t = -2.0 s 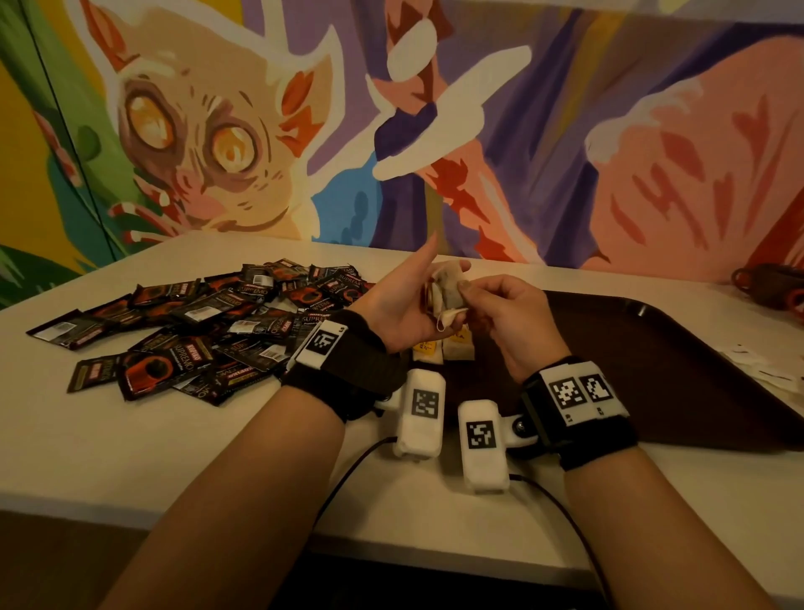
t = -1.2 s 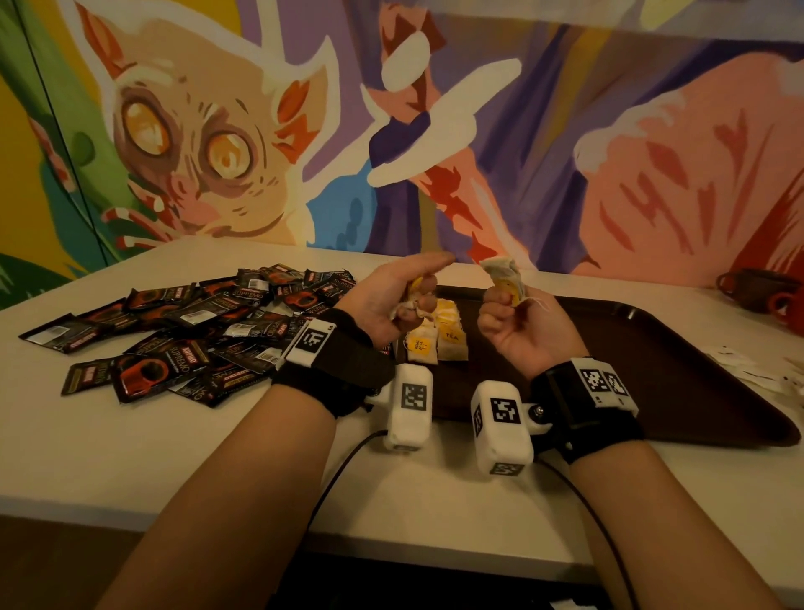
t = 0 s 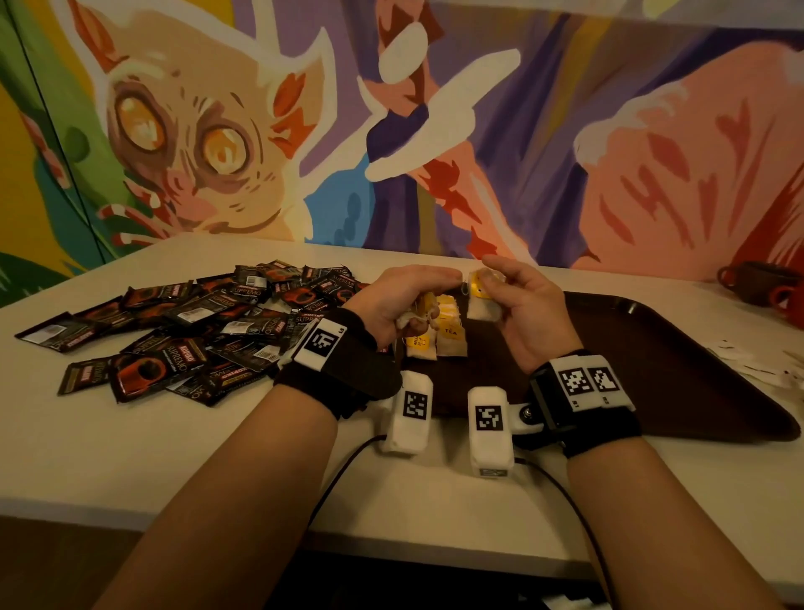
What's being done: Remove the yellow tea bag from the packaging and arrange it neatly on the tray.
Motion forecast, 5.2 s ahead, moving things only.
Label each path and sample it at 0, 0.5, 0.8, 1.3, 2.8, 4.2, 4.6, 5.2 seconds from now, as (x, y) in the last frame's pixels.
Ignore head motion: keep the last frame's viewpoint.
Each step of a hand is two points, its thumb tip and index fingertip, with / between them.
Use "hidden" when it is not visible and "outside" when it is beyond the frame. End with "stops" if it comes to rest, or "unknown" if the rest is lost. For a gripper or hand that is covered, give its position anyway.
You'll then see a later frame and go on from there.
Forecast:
bunch of yellow-tagged tea bags: (421, 309) (423, 311) (410, 308) (419, 320) (422, 300) (427, 305) (425, 308) (405, 355)
yellow-tagged tea bag: (482, 296) (460, 297) (460, 332) (454, 337) stops
yellow-tagged tea bag: hidden hidden hidden hidden (437, 294) (473, 281) (465, 292) (462, 319)
left hand: (455, 282)/(463, 278) (453, 281)/(453, 282) (427, 258)/(434, 287) (429, 274)/(433, 306) (402, 242)/(454, 276) (453, 279)/(463, 266) (452, 284)/(461, 275) (451, 373)/(424, 362)
right hand: (481, 275)/(480, 257) (459, 291)/(457, 287) (464, 328)/(460, 325) (465, 335)/(466, 319) (441, 299)/(448, 283) (485, 275)/(480, 263) (463, 291)/(455, 280) (470, 322)/(461, 309)

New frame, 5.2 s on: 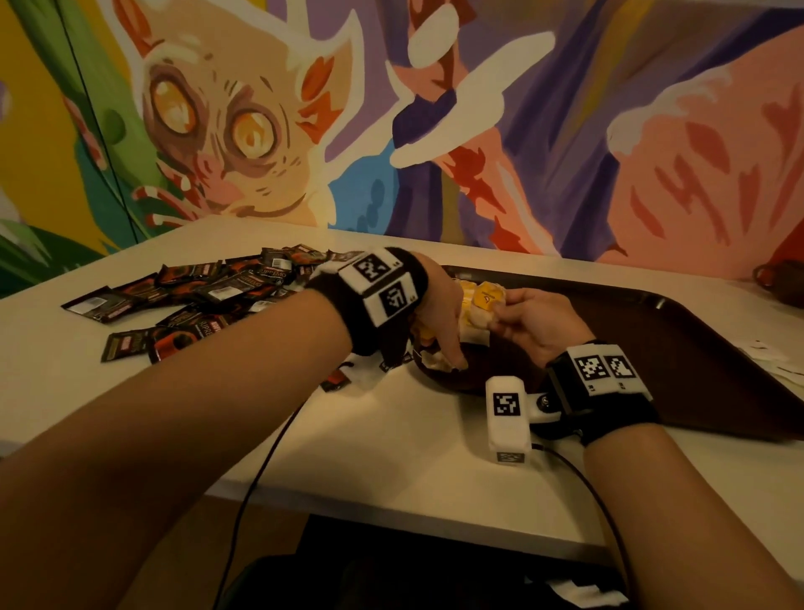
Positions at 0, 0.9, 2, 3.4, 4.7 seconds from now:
bunch of yellow-tagged tea bags: (426, 340) (408, 275) (418, 273) (432, 277) (419, 256)
yellow-tagged tea bag: (485, 306) (439, 327) (438, 326) (442, 332) (442, 332)
yellow-tagged tea bag: hidden hidden hidden (493, 260) (473, 265)
left hand: (472, 358)/(445, 347) (419, 249)/(417, 262) (429, 255)/(430, 266) (438, 244)/(449, 250) (422, 222)/(439, 227)
right hand: (492, 310)/(483, 296) (448, 326)/(449, 319) (455, 309)/(453, 305) (511, 257)/(517, 236) (467, 286)/(472, 245)

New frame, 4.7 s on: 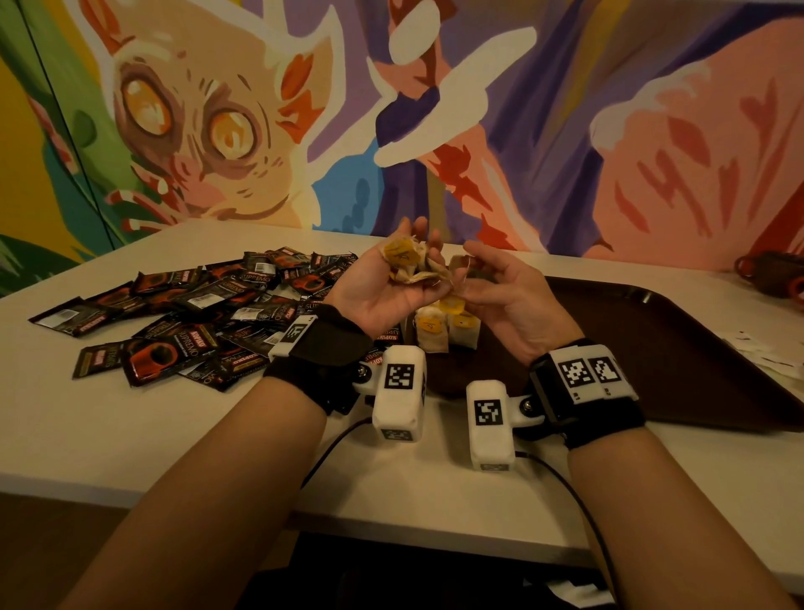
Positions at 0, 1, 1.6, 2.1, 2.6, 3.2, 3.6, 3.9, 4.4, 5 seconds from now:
bunch of yellow-tagged tea bags: (406, 258) (402, 258) (416, 277) (407, 265) (412, 277) (398, 269) (396, 275) (404, 291) (412, 318) (380, 283)
yellow-tagged tea bag: (461, 265) (457, 264) (461, 259) (461, 266) (461, 269) (495, 257) (497, 254) (472, 256) (468, 257) (484, 283)
left hand: (409, 222)/(426, 228) (406, 223)/(426, 225) (425, 227)/(440, 237) (409, 219)/(428, 226) (429, 226)/(431, 241) (411, 247)/(418, 233) (417, 243)/(421, 235) (425, 236)/(445, 261) (466, 289)/(480, 298) (423, 241)/(446, 232)
right hand: (456, 287)/(460, 245) (449, 292)/(456, 240) (475, 290)/(462, 232) (459, 292)/(456, 242) (453, 293)/(458, 244) (489, 279)/(499, 226) (493, 271)/(504, 225) (485, 256)/(475, 227) (482, 277)/(473, 228) (491, 268)/(484, 259)

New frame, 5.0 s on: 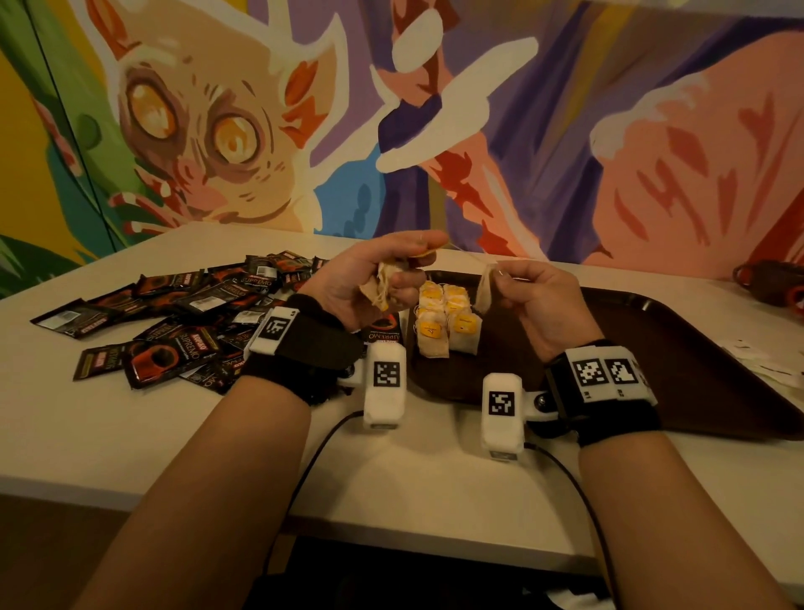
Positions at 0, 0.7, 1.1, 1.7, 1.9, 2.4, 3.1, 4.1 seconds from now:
bunch of yellow-tagged tea bags: (382, 288) (397, 320) (401, 325) (406, 332) (404, 333) (423, 302) (420, 300) hidden
yellow-tagged tea bag: (485, 289) (451, 307) (441, 309) (465, 338) stops
yellow-tagged tea bag: hidden hidden hidden hidden hidden hidden (473, 371) (481, 269)
left hand: (425, 247)/(448, 239) (445, 295)/(446, 284) (444, 290)/(438, 278) (440, 281)/(441, 310) (441, 286)/(439, 316) (439, 256)/(451, 269) (443, 272)/(454, 268) (496, 258)/(488, 268)
right hand: (492, 275)/(485, 265) (461, 292)/(449, 274) (456, 293)/(445, 280) (474, 326)/(469, 321) (473, 331)/(473, 310) (470, 302)/(463, 297) (461, 299)/(452, 289) (516, 273)/(514, 256)

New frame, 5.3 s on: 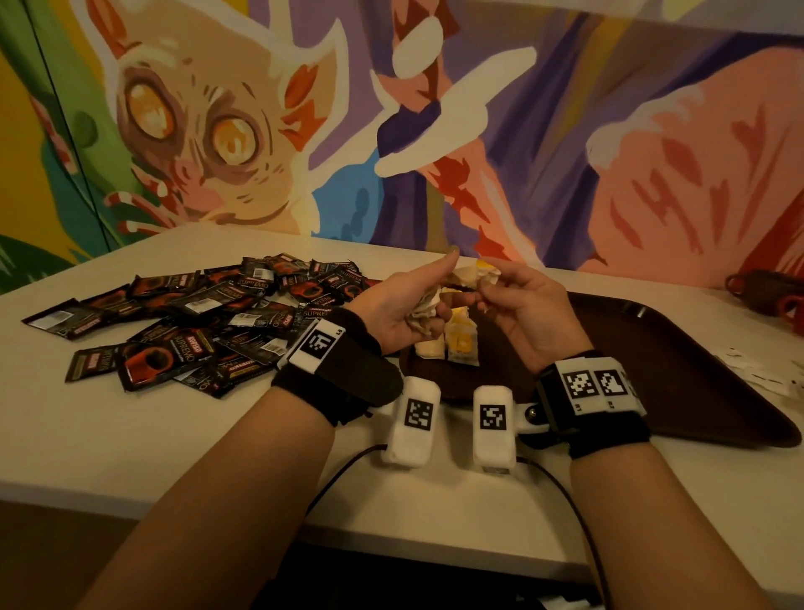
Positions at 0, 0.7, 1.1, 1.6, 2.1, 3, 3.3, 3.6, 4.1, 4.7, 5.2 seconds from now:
bunch of yellow-tagged tea bags: (425, 311) (420, 319) (416, 312) (395, 305) (400, 318) (411, 316) (426, 305) (423, 298) (405, 304) (410, 310) (398, 308)
yellow-tagged tea bag: (475, 273) (464, 294) (457, 288) (439, 320) (427, 340) (430, 346) (430, 346) (430, 346) (430, 346) (430, 346) hidden
yellow-tagged tea bag: hidden hidden hidden hidden hidden hidden (440, 296) (453, 283) (456, 278) (454, 285) (430, 349)
left hand: (458, 253)/(468, 281) (464, 278)/(469, 274) (456, 281)/(452, 267) (430, 263)/(423, 267) (429, 279)/(433, 295) (425, 263)/(445, 294) (449, 266)/(464, 274) (432, 278)/(443, 256) (430, 257)/(436, 267) (443, 284)/(436, 270) (423, 281)/(421, 266)
right hand: (481, 286)/(474, 260) (476, 289)/(470, 276) (471, 283)/(466, 260) (448, 319)/(448, 302) (444, 327)/(432, 324) (447, 321)/(438, 325) (449, 280)/(448, 287) (460, 290)/(454, 276) (472, 279)/(464, 274) (478, 257)/(454, 265) (436, 339)/(431, 335)

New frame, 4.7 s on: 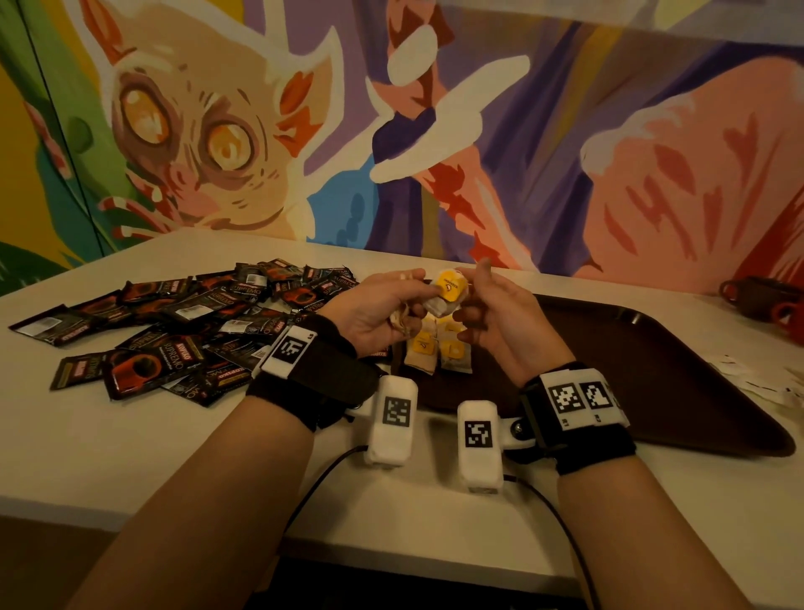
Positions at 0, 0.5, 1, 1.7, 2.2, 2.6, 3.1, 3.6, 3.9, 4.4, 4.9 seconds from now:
bunch of yellow-tagged tea bags: (402, 317) (390, 314) (393, 305) (413, 304) (411, 315) (416, 326) (413, 319) (414, 322) (414, 320) (424, 305) (439, 298)
yellow-tagged tea bag: (446, 292) (423, 356) stops
yellow-tagged tea bag: hidden hidden hidden (427, 313) (447, 306) (454, 303) (460, 340) (459, 359) (453, 357) stops
left hand: (435, 291)/(428, 277) (415, 288)/(414, 273) (389, 251)/(415, 277) (424, 288)/(437, 270) (427, 298)/(437, 280) (443, 303)/(457, 296) (432, 283)/(444, 302) (410, 273)/(441, 305) (419, 306)/(439, 299) (419, 302)/(422, 281) (433, 303)/(435, 278)
right hand: (470, 264)/(446, 272) (428, 347)/(424, 342) (427, 343)/(416, 336) (425, 323)/(426, 312) (455, 301)/(450, 297) (461, 299)/(457, 296) (474, 329)/(465, 321) (466, 351)/(463, 346) (460, 354)/(463, 350) (455, 336)/(458, 341) (441, 303)/(443, 296)

